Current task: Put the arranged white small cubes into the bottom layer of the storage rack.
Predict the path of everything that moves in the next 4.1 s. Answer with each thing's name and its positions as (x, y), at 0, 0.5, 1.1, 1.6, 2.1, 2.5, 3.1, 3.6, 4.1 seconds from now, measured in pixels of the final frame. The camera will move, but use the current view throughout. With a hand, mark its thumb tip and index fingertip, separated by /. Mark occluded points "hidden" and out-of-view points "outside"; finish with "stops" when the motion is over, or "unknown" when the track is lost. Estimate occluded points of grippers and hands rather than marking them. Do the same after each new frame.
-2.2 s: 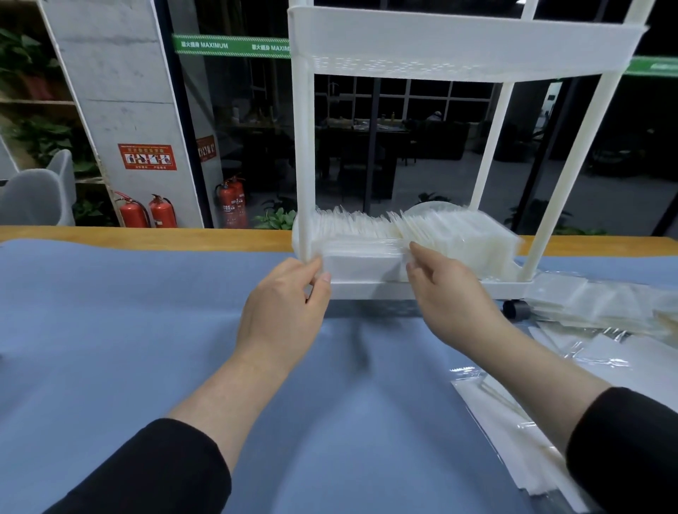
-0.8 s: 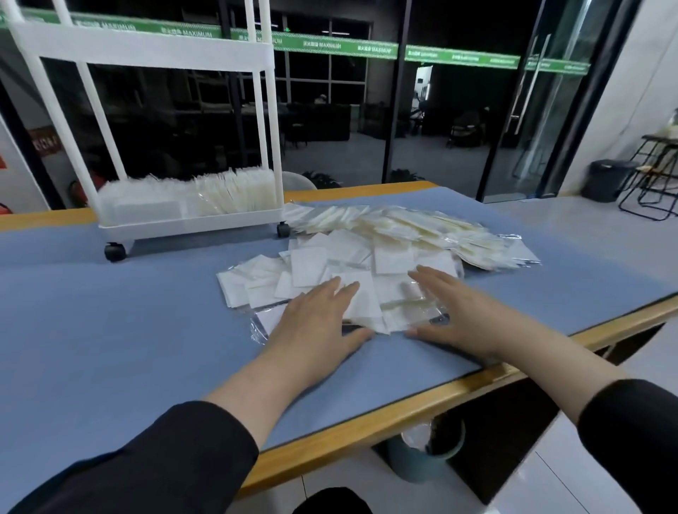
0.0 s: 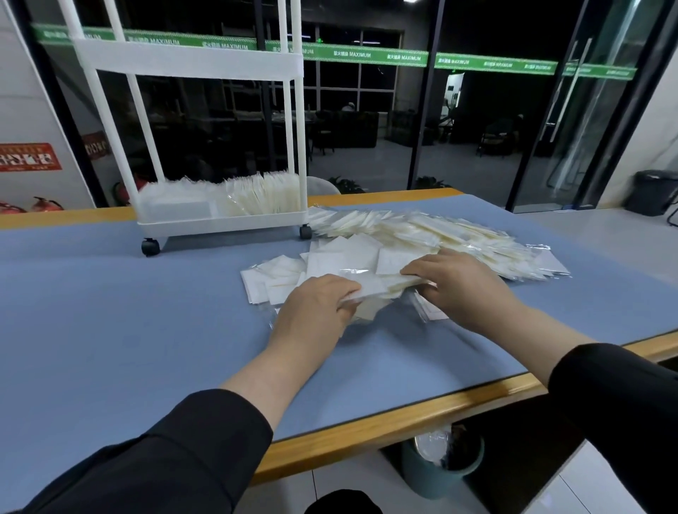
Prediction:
stack of white plastic-wrapped packets: (379, 286) (338, 265) (102, 261) (126, 311) (154, 249) (150, 271) (144, 279) (158, 280) (178, 230)
left hand: (353, 301)/(356, 288) (297, 268)/(304, 276) (48, 263)/(48, 246) (89, 297)/(83, 286) (41, 255)/(6, 240) (130, 221)/(131, 247) (94, 212)/(72, 262) (115, 236)/(138, 234) (76, 243)/(92, 236)
right hand: (421, 287)/(405, 280) (387, 266)/(376, 257) (134, 231)/(147, 227) (152, 297)/(154, 262) (171, 248)/(159, 216) (161, 273)/(146, 249) (174, 279)/(161, 249) (173, 281)/(176, 251) (195, 233)/(194, 223)

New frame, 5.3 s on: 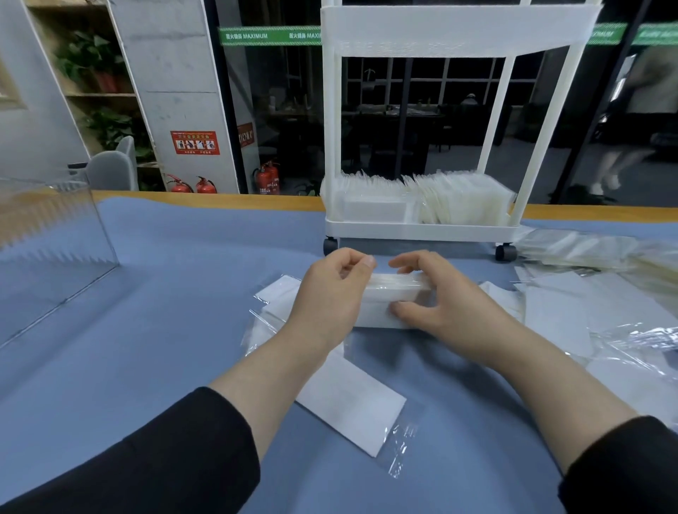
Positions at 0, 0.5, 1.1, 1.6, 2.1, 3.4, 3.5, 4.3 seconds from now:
stack of white plastic-wrapped packets: (383, 300) (348, 267) (249, 249) (295, 290) (246, 244) (237, 236) stops
left hand: (367, 253)/(373, 268) (332, 272)/(326, 267) (234, 255)/(228, 251) (274, 269)/(286, 274) (230, 253)/(225, 246) (225, 250)/(219, 240) stops
right hand: (393, 305)/(390, 268) (391, 277)/(405, 230) (341, 362)/(359, 364) (315, 292)/(329, 280) (324, 309)/(302, 266) (288, 373)/(274, 298) (287, 353)/(279, 287) (272, 323)/(298, 312)

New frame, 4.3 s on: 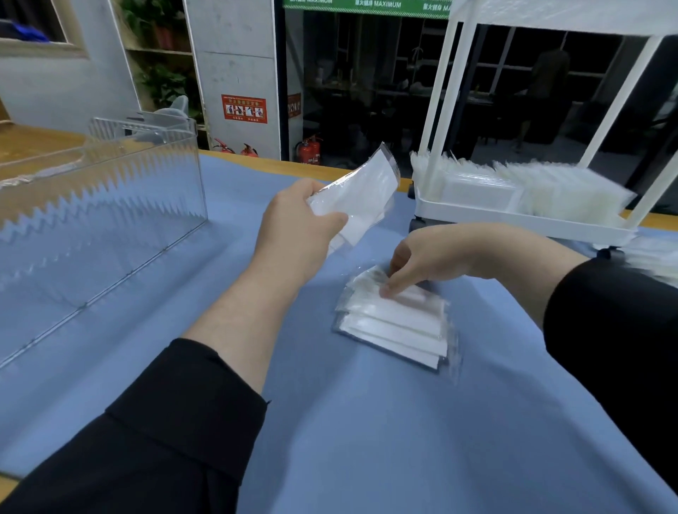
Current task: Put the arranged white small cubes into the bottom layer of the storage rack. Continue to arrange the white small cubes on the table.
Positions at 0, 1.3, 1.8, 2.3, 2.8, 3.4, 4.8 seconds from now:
stack of white plastic-wrapped packets: (357, 198) (381, 206) (433, 274) (464, 287) (480, 287) (485, 293) (558, 233)
left hand: (340, 214)/(336, 201) (364, 219)/(356, 195) (406, 266)/(408, 239) (487, 249)/(460, 266) (464, 232)/(462, 252) (475, 241)/(487, 243) (576, 250)/(577, 179)
right hand: (377, 297)/(398, 289) (483, 281)/(472, 262) (492, 305)/(493, 283) (474, 295)/(508, 218) (491, 293)/(504, 245) (504, 299)/(498, 273) (603, 250)/(592, 227)

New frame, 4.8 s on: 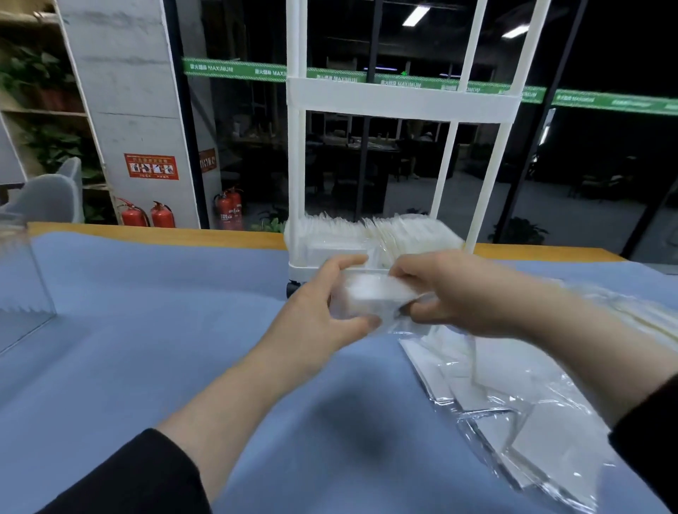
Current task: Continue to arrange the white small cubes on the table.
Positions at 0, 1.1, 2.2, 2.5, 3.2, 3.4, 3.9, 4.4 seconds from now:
stack of white plastic-wrapped packets: (376, 299) (396, 250) (421, 262) stops
second stack of white plastic-wrapped packets: hidden hidden (512, 371) (512, 371) (503, 378) (498, 347) (477, 340) (459, 289)
left hand: (382, 317)/(371, 258) (354, 272)/(358, 233) (397, 281)/(406, 255) (545, 392)/(514, 327) (511, 371)/(494, 350) (485, 346)/(492, 334) (469, 349)/(460, 305) (416, 294)/(422, 280)
right hand: (406, 312)/(397, 293) (423, 249)/(421, 242) (481, 260)/(464, 245) (622, 433)/(588, 366) (595, 435)/(568, 386) (583, 354)/(592, 339) (532, 346)/(545, 305) (573, 314)/(557, 310)

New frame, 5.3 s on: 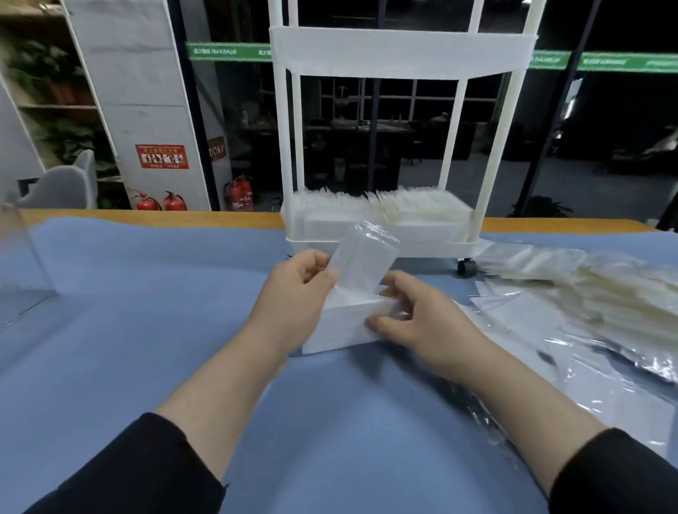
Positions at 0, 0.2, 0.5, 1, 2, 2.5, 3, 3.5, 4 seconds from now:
second stack of white plastic-wrapped packets: (350, 307) (352, 307) (356, 309) (359, 322) (370, 300) (408, 334) (422, 339) (417, 339) (408, 313)
left hand: (334, 269)/(341, 277) (324, 268)/(309, 294) (335, 262)/(319, 289) (355, 279)/(358, 283) (351, 308)/(345, 314) (397, 350)/(404, 349) (406, 358)/(418, 356) (406, 357)/(420, 356) (399, 339)/(408, 319)
right hand: (367, 319)/(367, 275) (371, 311)/(374, 259) (377, 313)/(380, 252) (371, 319)/(374, 258) (420, 288)/(415, 257) (600, 434)/(589, 348) (586, 414)/(618, 379) (592, 403)/(642, 396) (644, 339)/(618, 311)

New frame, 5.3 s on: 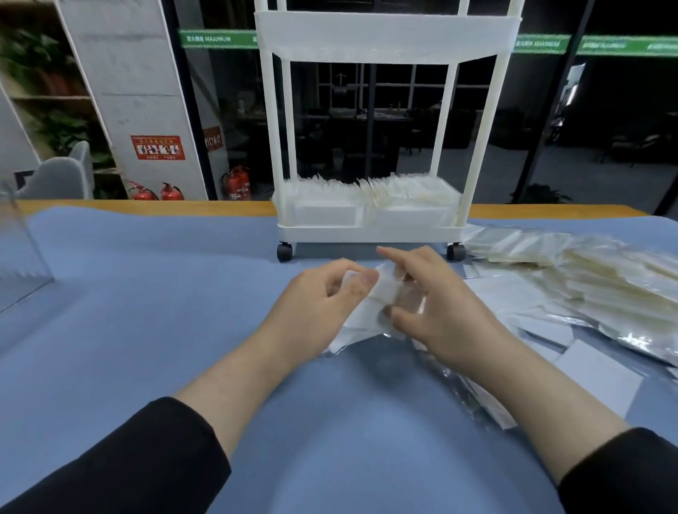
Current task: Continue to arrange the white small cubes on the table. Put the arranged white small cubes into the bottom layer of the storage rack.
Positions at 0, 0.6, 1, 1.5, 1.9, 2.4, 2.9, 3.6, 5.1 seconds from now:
second stack of white plastic-wrapped packets: (366, 309) (365, 323) (364, 314) (368, 301) (370, 263) (401, 203) (390, 203) (396, 202) (425, 214)
left hand: (372, 271)/(371, 295) (343, 272)/(352, 263) (357, 265)/(361, 287) (348, 309)/(360, 274) (357, 275)/(368, 241) (365, 201)/(376, 190) (368, 217)/(371, 181) (371, 219)/(370, 184) (558, 331)/(530, 301)
right hand: (386, 309)/(379, 243) (381, 321)/(375, 296) (384, 312)/(372, 301) (392, 305)/(379, 281) (400, 272)/(390, 269) (432, 195)/(426, 194) (420, 205)/(412, 192) (429, 187)/(444, 172) (606, 357)/(590, 313)

